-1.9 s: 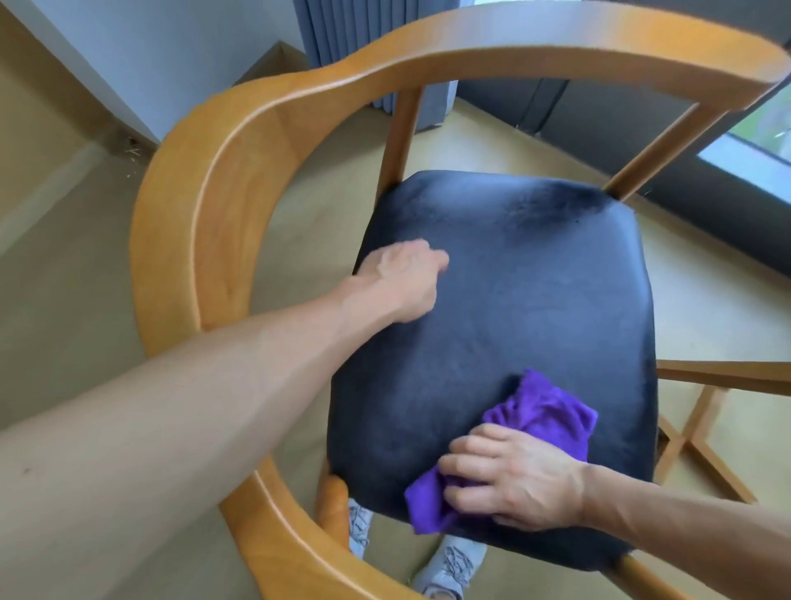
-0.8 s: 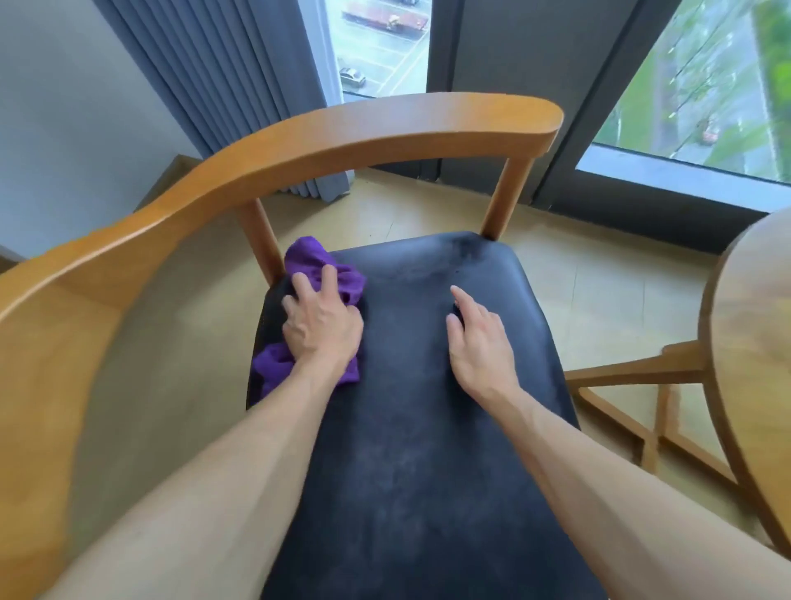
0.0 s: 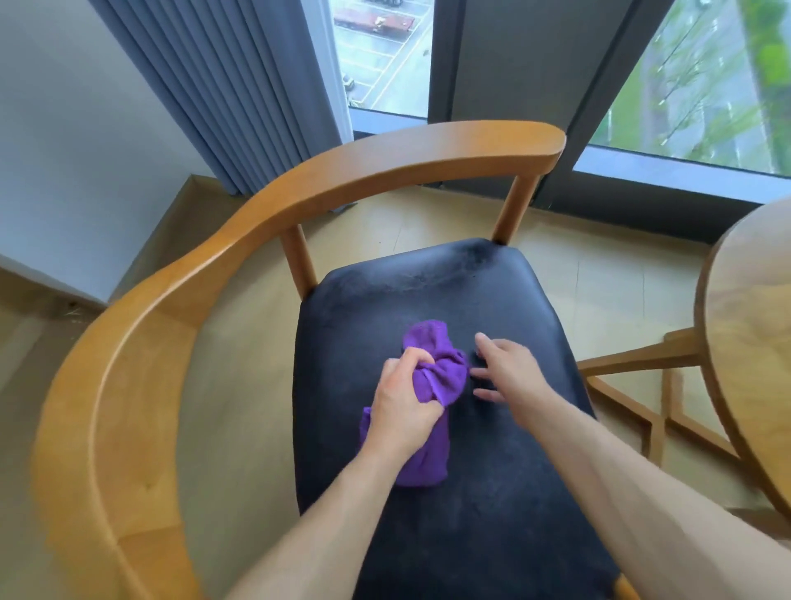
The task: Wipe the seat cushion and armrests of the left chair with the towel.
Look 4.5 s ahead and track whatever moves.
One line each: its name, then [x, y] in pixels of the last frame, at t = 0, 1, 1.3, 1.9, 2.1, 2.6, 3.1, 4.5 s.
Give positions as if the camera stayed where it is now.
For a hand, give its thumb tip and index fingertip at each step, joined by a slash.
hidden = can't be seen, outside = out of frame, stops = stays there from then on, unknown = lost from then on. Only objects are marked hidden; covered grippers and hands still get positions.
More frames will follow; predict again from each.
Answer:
purple towel: [423, 398] [517, 326] [522, 303] [494, 129] [501, 137] [492, 139] [476, 150] [339, 178]
left hand: [434, 402]/[437, 368] [440, 253]/[474, 301] [468, 298]/[467, 219] [468, 87]/[450, 75] [474, 122]/[472, 95] [546, 157]/[538, 114] [542, 93]/[492, 127] [361, 218]/[370, 145]
right hand: [472, 337]/[471, 348] [569, 232]/[532, 273] [611, 231]/[591, 258] [563, 66]/[561, 75] [547, 132]/[548, 112] [571, 138]/[560, 101] [578, 122]/[572, 101] [531, 134]/[517, 139]

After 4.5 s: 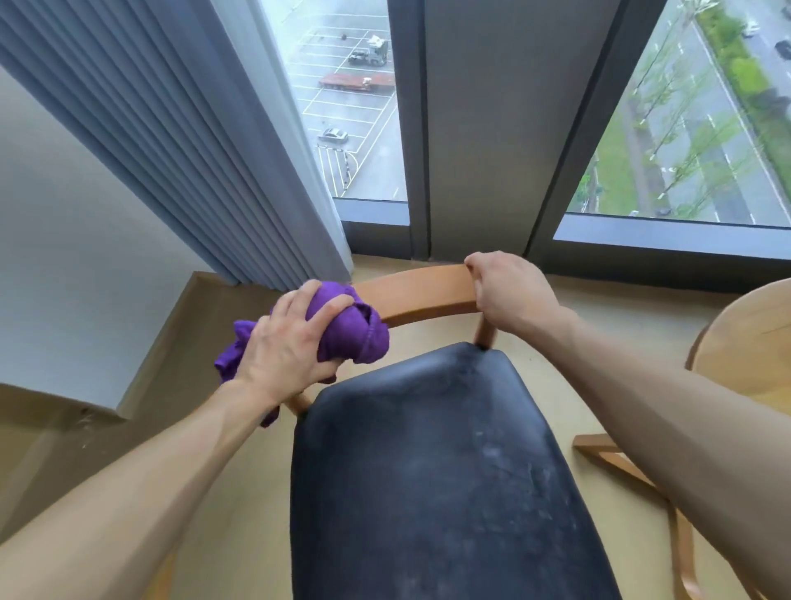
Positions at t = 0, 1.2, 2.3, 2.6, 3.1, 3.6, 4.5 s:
purple towel: [315, 334] [156, 554] outside outside outside outside outside
left hand: [339, 366]/[342, 300] [182, 496]/[172, 442] outside outside outside outside outside
right hand: [490, 279]/[478, 280] [159, 456]/[173, 457] outside outside outside outside outside

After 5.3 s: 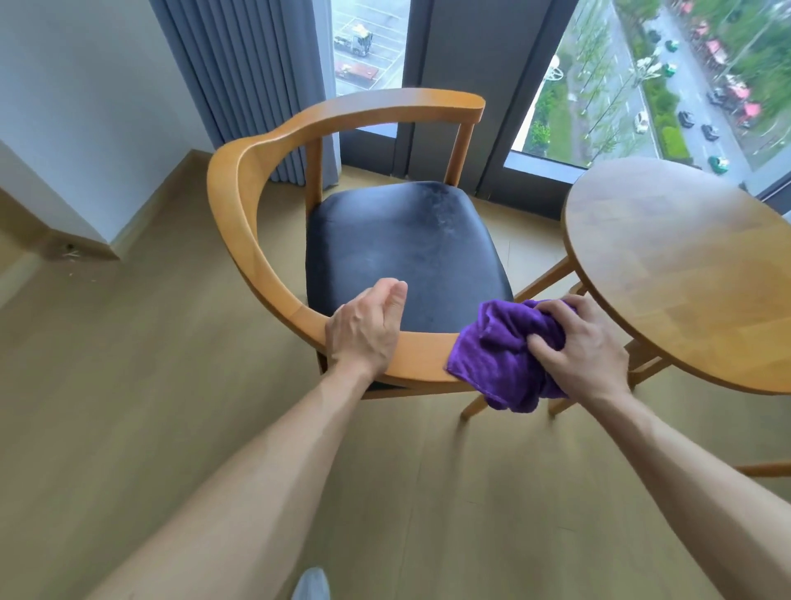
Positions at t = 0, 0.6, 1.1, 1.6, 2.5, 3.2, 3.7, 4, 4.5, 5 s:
purple towel: [509, 353] [454, 362] [516, 354] [501, 350] [451, 348] [507, 345] [385, 345] [334, 332] [265, 268] [243, 224]
left hand: [398, 281]/[398, 289] [417, 313]/[407, 324] [419, 298]/[408, 310] [416, 292]/[408, 292] [371, 255]/[346, 261] [376, 274]/[351, 287] [283, 282]/[299, 308] [282, 223]/[296, 260] [203, 175]/[224, 211] [171, 113]/[216, 156]
right hand: [529, 336]/[530, 314] [479, 350]/[480, 322] [535, 307]/[541, 309] [520, 308]/[541, 319] [442, 317]/[436, 328] [513, 321]/[486, 326] [374, 322]/[340, 298] [334, 298]/[313, 283] [285, 249]/[267, 226] [258, 169]/[243, 185]

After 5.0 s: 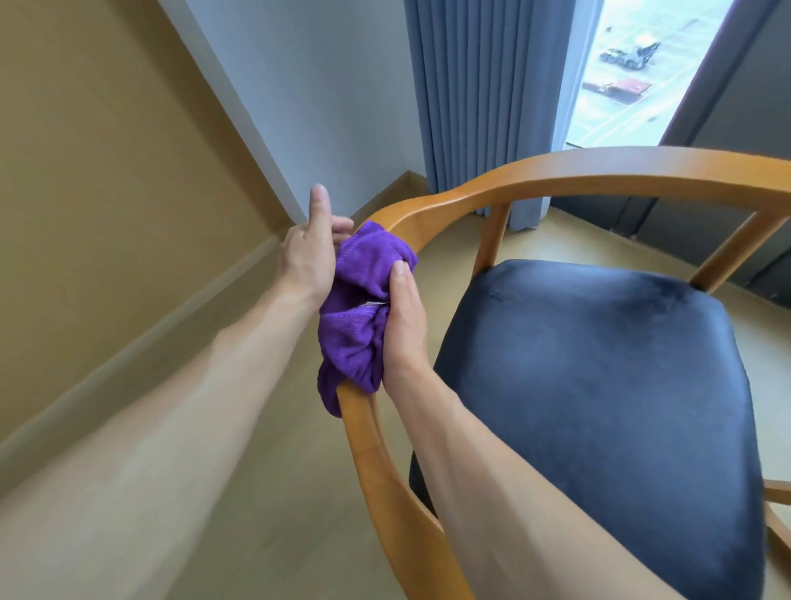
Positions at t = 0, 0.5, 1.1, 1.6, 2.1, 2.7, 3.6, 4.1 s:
purple towel: [361, 309] [377, 264] [407, 225] [416, 222] [517, 180] [623, 170] [675, 159] [756, 192]
left hand: [317, 186]/[359, 228] [376, 142]/[399, 196] [388, 124]/[415, 191] [433, 123]/[458, 186] [523, 106]/[541, 159] [650, 77]/[663, 122] [725, 82]/[742, 124] outside/[781, 149]
right hand: [389, 258]/[385, 257] [425, 223]/[431, 214] [448, 195]/[459, 192] [439, 202]/[453, 199] [547, 167]/[571, 180] [671, 163]/[695, 187] [709, 147]/[759, 169] outside

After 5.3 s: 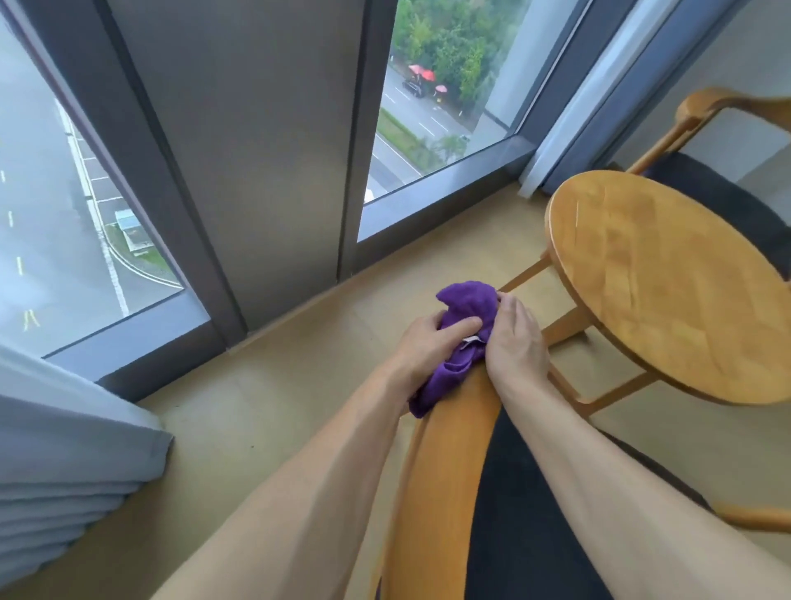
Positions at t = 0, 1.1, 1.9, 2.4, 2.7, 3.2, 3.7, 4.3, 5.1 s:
purple towel: [457, 340] [430, 389] outside outside outside outside outside outside outside
left hand: [480, 321]/[478, 329] [444, 373]/[453, 375] outside/[379, 569] outside outside outside outside outside outside
right hand: [510, 295]/[494, 296] [477, 361]/[497, 326] [426, 490]/[439, 428] outside/[427, 534] outside outside outside outside outside

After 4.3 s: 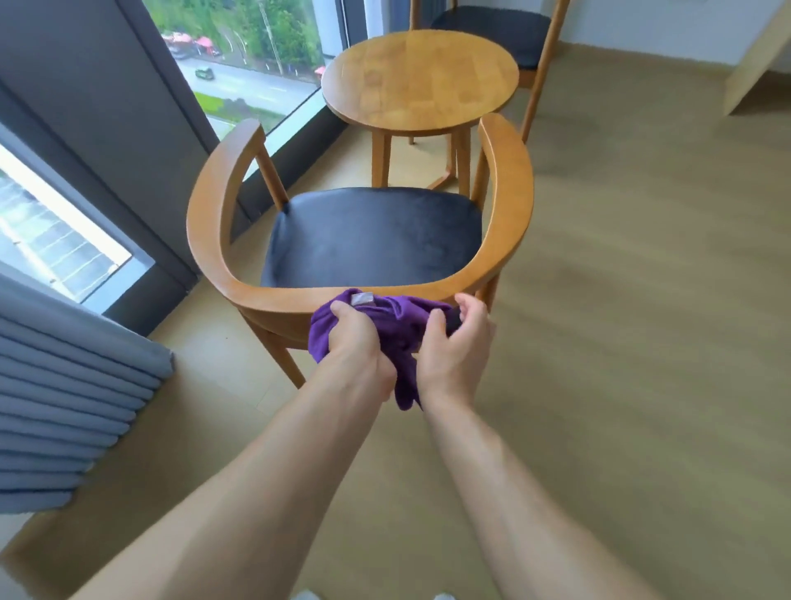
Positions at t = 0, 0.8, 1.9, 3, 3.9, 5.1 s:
purple towel: [388, 334] [388, 316] [475, 277] [519, 167] [492, 131] [499, 137]
left hand: [338, 299]/[372, 327] [372, 245]/[353, 302] [422, 256]/[419, 288] [487, 152]/[510, 163] [450, 95]/[449, 101] [487, 94]/[488, 105]
right hand: [442, 312]/[454, 296] [379, 282]/[410, 317] [477, 254]/[504, 266] [512, 147]/[522, 148] [476, 143]/[474, 125] [476, 161]/[480, 139]

